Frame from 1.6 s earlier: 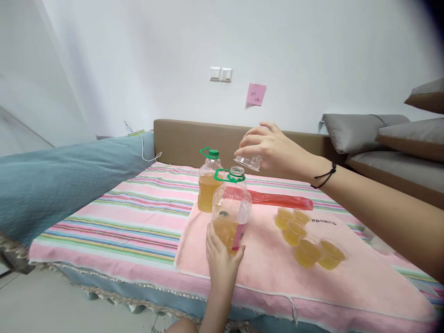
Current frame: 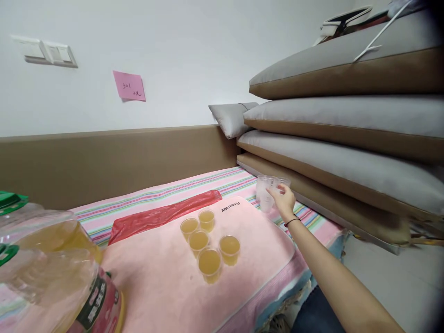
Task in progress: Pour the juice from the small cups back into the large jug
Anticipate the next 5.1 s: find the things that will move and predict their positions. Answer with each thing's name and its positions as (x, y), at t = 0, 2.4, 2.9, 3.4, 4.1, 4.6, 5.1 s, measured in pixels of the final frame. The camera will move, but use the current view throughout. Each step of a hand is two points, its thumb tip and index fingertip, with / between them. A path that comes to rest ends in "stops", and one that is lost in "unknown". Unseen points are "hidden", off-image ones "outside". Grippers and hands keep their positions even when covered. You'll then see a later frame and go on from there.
small clear plastic cup: (230, 249) (230, 249) (230, 249) (232, 252) (225, 223) (114, 228) (64, 241)
right hand: (267, 187)/(276, 185) (262, 207)/(270, 205) (249, 241)/(249, 225) (227, 265)/(226, 242) (217, 238)/(217, 211) (46, 264)/(75, 221) outside/(1, 244)

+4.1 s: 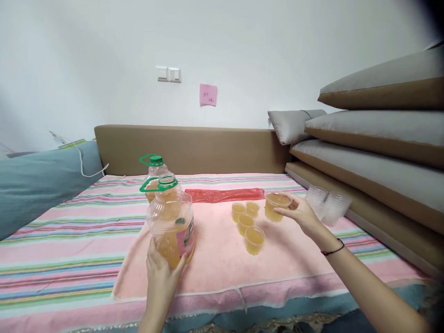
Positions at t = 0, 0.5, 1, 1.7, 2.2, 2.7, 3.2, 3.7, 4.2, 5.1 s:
small clear plastic cup: (276, 206) (216, 180) (192, 180) (193, 180) (192, 178) (194, 177) (192, 174) (191, 172) (190, 171) (190, 168)
right hand: (272, 210)/(272, 194) (205, 182)/(205, 170) (174, 183)/(177, 172) (173, 186)/(175, 174) (172, 186)/(174, 175) (174, 186)/(176, 173) (172, 186)/(173, 173) (172, 186)/(172, 173) (172, 185)/(171, 172) (174, 183)/(169, 170)

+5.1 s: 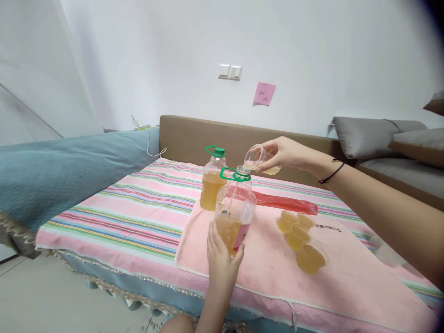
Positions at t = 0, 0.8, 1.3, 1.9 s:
small clear plastic cup: (262, 159) (258, 156) (252, 155) (245, 158)
right hand: (256, 171)/(248, 157) (254, 170)/(246, 158) (250, 170)/(241, 157) (243, 164)/(230, 163)

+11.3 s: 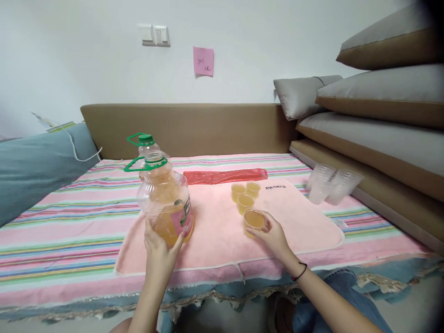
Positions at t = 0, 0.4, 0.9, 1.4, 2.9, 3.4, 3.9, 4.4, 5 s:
small clear plastic cup: (254, 224) (243, 206) (204, 161) (187, 160) (189, 152) (189, 150) (185, 148) (182, 146) (177, 144)
left hand: (184, 232)/(147, 218) (180, 233)/(147, 220) (176, 235)/(147, 223) stops
right hand: (248, 228)/(253, 212) (233, 212)/(239, 190) (182, 164)/(191, 146) (162, 166)/(169, 146) (163, 163)/(166, 142) (164, 163)/(165, 141) (162, 163)/(161, 140) (162, 162)/(156, 140) (155, 162)/(149, 139)

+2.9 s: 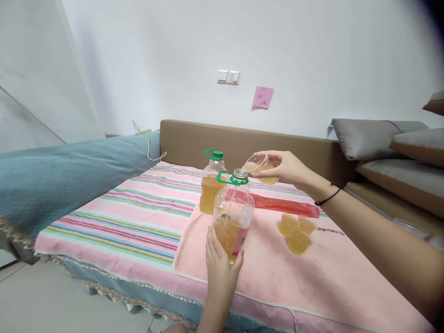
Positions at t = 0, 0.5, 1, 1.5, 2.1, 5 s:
small clear plastic cup: (262, 169) (262, 168) (260, 165) (258, 163) (255, 161) (442, 242)
right hand: (253, 175)/(252, 157) (253, 175)/(251, 156) (252, 175)/(249, 155) (252, 174)/(246, 154) (248, 173)/(243, 153) (413, 235)/outside

